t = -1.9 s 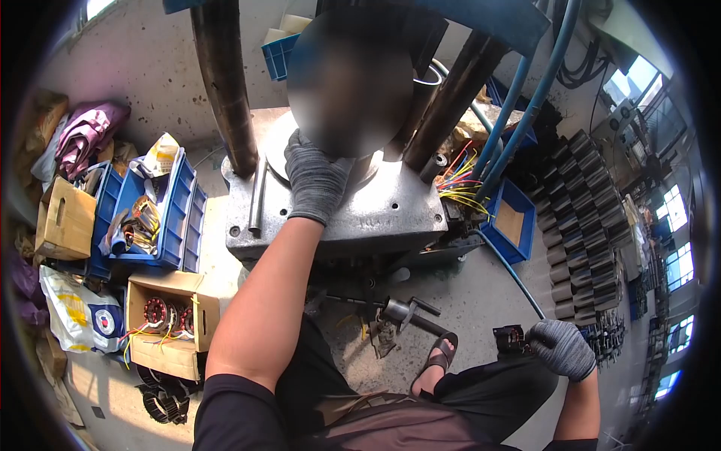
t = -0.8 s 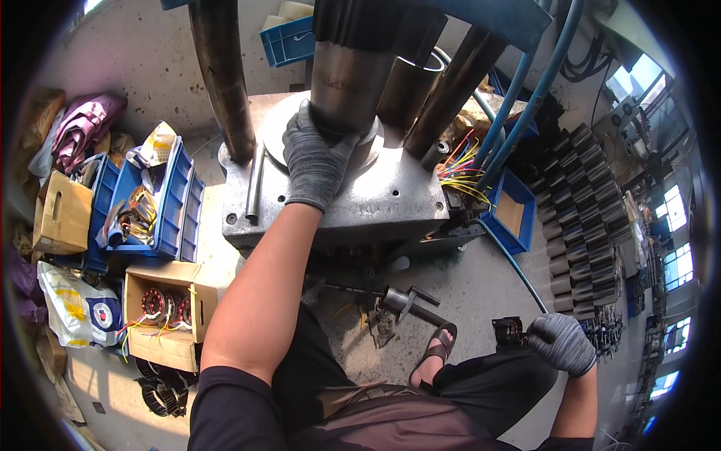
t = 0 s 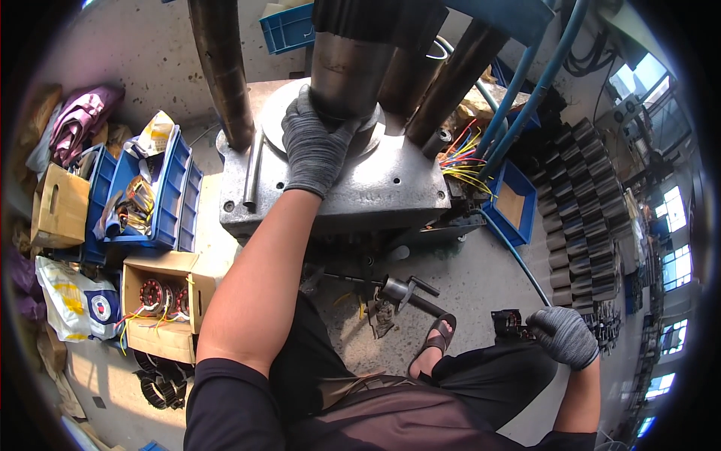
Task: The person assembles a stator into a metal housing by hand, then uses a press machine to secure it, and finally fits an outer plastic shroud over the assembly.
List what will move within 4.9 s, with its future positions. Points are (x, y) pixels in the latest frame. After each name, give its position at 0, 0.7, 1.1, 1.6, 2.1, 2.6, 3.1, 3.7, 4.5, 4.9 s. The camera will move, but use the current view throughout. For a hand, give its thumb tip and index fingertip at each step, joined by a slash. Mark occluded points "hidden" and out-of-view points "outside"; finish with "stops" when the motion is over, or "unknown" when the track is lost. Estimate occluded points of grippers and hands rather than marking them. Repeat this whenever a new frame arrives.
blue press lever with ball knob: (517, 259) (520, 256) (519, 256) (520, 258) (518, 254) (520, 255) (520, 251) (549, 228) (550, 205) (548, 204)
left hand: (357, 122)/(313, 94) (360, 119)/(315, 93) (359, 120)/(314, 92) (359, 119)/(315, 92) (353, 117)/(324, 99) (360, 117)/(321, 97) (363, 120)/(319, 97) (364, 100)/(314, 75) (354, 53)/(334, 34) (367, 76)/(316, 36)
right hand: (539, 330)/(536, 324) (540, 326)/(537, 317) (540, 324)/(535, 314) (541, 328)/(536, 320) (544, 323)/(538, 314) (546, 321)/(538, 313) (550, 315)/(543, 304) (618, 218)/(620, 200) (614, 169)/(613, 151) (613, 168)/(612, 150)

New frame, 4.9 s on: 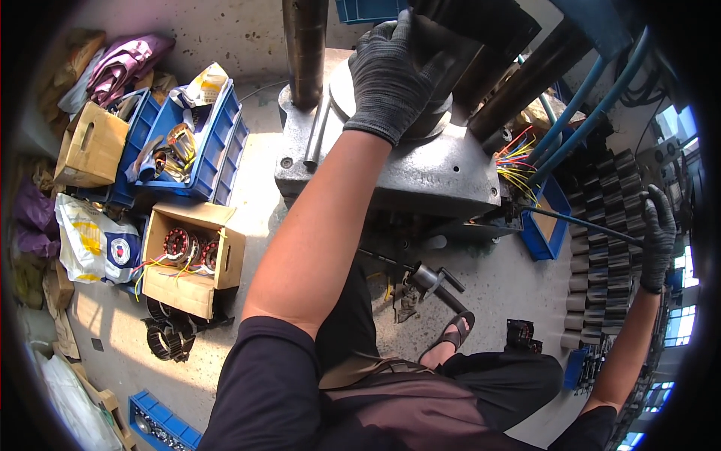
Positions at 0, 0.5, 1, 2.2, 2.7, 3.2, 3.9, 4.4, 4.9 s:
steel cylindrical sleeve: (434, 62) (434, 63) (437, 62) (437, 62) (443, 71) (507, 105) (473, 163) (428, 139) (420, 139)
black finned motor housing: (473, 23) (473, 23) (473, 23) outside (478, 11) (543, 172) (487, 226) (483, 274) (607, 331)
blue press lever with ball knob: (586, 223) (585, 224) (586, 231) hidden hidden (580, 276) stops
left hand: (447, 63)/(402, 14) (448, 67)/(402, 21) (497, 134)/(484, 116) (455, 114)/(462, 123) (409, 83)/(448, 100) (409, 104)/(429, 110) (438, 100)/(421, 102) (428, 76)/(425, 90) (417, 73)/(399, 75)
right hand: (649, 204)/(650, 186) (646, 204)/(647, 185) (642, 215)/(643, 198) (488, 12)/outside (440, 28)/(442, 13) (501, 174)/(495, 153) (470, 199)/(472, 190) (466, 245)/(465, 236) (612, 327)/(609, 321)

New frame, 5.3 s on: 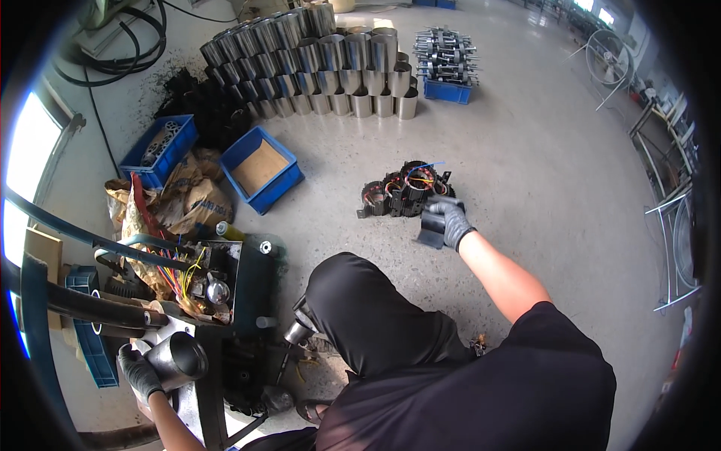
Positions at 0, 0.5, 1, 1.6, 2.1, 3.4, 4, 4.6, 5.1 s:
steel cylindrical sleeve: (175, 361) (172, 365) (167, 365) (162, 369) (160, 372) (170, 378) (178, 373) (182, 378) (155, 367)
black finned motor housing: (439, 222) (465, 276) (470, 269) (472, 266) (483, 216) (458, 198) hidden hidden hidden
left hand: (132, 351)/(128, 345) (130, 351)/(129, 352) (127, 346)/(126, 347) (124, 351)/(122, 351) (128, 355)/(131, 355) (133, 371)/(131, 371) (146, 365)/(146, 365) (176, 383)/(183, 381) (153, 364)/(174, 348)
right hand: (430, 204)/(429, 204) (455, 293)/(458, 287) (473, 298)/(469, 284) (475, 281)/(470, 281) (483, 227)/(485, 232) (370, 259)/(368, 260) (200, 353)/(204, 353) (182, 350)/(184, 346) (164, 358)/(154, 343)

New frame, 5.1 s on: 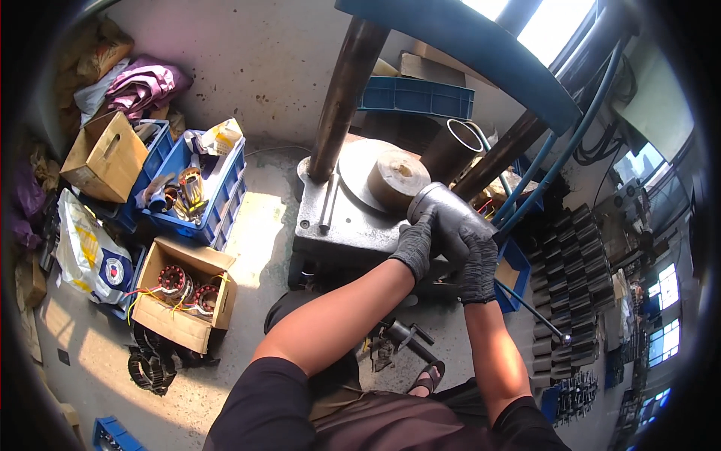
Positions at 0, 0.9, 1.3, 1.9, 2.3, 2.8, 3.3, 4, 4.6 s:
steel cylindrical sleeve: (451, 219) (417, 148) (415, 151) (423, 146) (420, 148) (438, 150) (410, 144) (416, 152) (416, 152)
left hand: (432, 203)/(424, 221) (426, 184)/(430, 191) (431, 187)/(437, 202) (435, 210)/(437, 193) (435, 154)/(440, 130) (427, 177)/(432, 171) (405, 144)/(414, 124) (439, 282)/(439, 280) (439, 326)/(434, 318)
right hand: (459, 234)/(464, 220) (425, 145)/(426, 139) (411, 125)/(424, 125) (452, 337)/(451, 329) (452, 333)/(447, 325) (459, 335)/(453, 324) (454, 328)/(447, 317) (480, 286)/(479, 271) (496, 292)/(474, 295)

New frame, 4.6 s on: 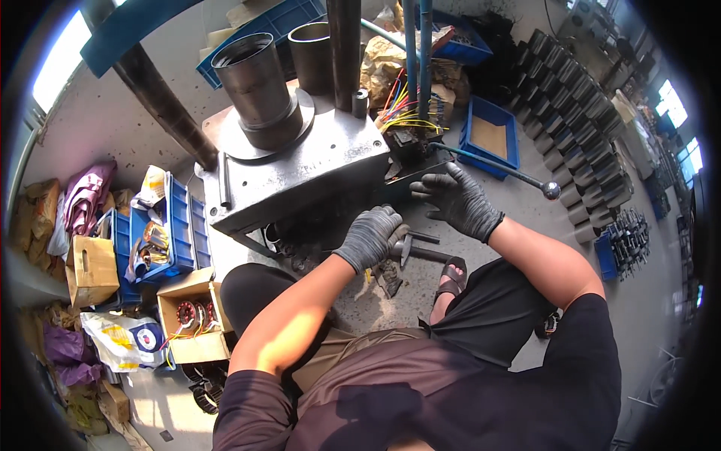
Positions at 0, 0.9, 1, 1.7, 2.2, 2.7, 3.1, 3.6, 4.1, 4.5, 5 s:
copper-wound stator with colored leads: (187, 312) (187, 312) (187, 312) (187, 312) (187, 312) (187, 312) (187, 312) (187, 312) (187, 312) (191, 311) (166, 290)
left hand: (406, 229)/(398, 223) (422, 217)/(417, 202) (415, 199)/(411, 176) (450, 216)/(443, 207) (426, 199)/(420, 188) (433, 224)/(433, 209) (333, 161)/(323, 143) (210, 332)/(207, 331) (208, 298)/(199, 303) (209, 309)/(202, 310) (172, 293)/(170, 291)
right hand: (451, 163)/(426, 178) (454, 140)/(407, 146) (454, 128)/(413, 133) (463, 110)/(444, 108) (403, 198)/(401, 192) (377, 215)/(379, 205) (413, 215)/(408, 209) (471, 227)/(473, 215) (501, 223)/(498, 218) (505, 224)/(503, 220) (428, 227)/(414, 201)

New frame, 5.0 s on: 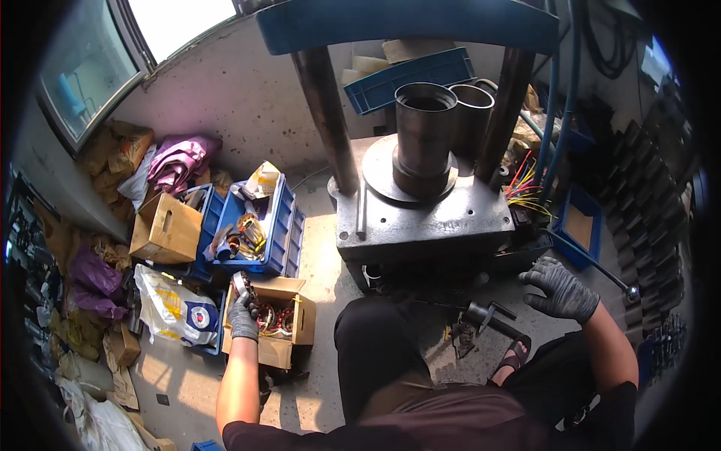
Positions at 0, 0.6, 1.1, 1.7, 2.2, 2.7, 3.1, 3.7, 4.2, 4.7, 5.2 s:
copper-wound stator with colored leads: (243, 290) (590, 260) (577, 268) (572, 262) (582, 241) (570, 250) (586, 249) (553, 251) (546, 255) (549, 251) (559, 245)
left hand: (245, 293)/(243, 290) (524, 273)/(519, 259) (517, 269)/(511, 264) (513, 279)/(504, 264) (511, 289)/(516, 283) (504, 256)/(508, 246) (526, 301)/(514, 244) (534, 314)/(513, 236) (526, 314)/(517, 230) (516, 284)/(530, 247) (513, 281)/(503, 229)
right hand: (527, 303)/(521, 278) (558, 247)/(542, 225) (541, 251)/(532, 247) (521, 249)/(523, 241) (589, 235)/(557, 221) (585, 247)/(542, 228) (599, 271)/(557, 218) (583, 245)/(542, 231) (577, 264)/(540, 238) (574, 274)/(561, 241) (568, 278)/(566, 235)

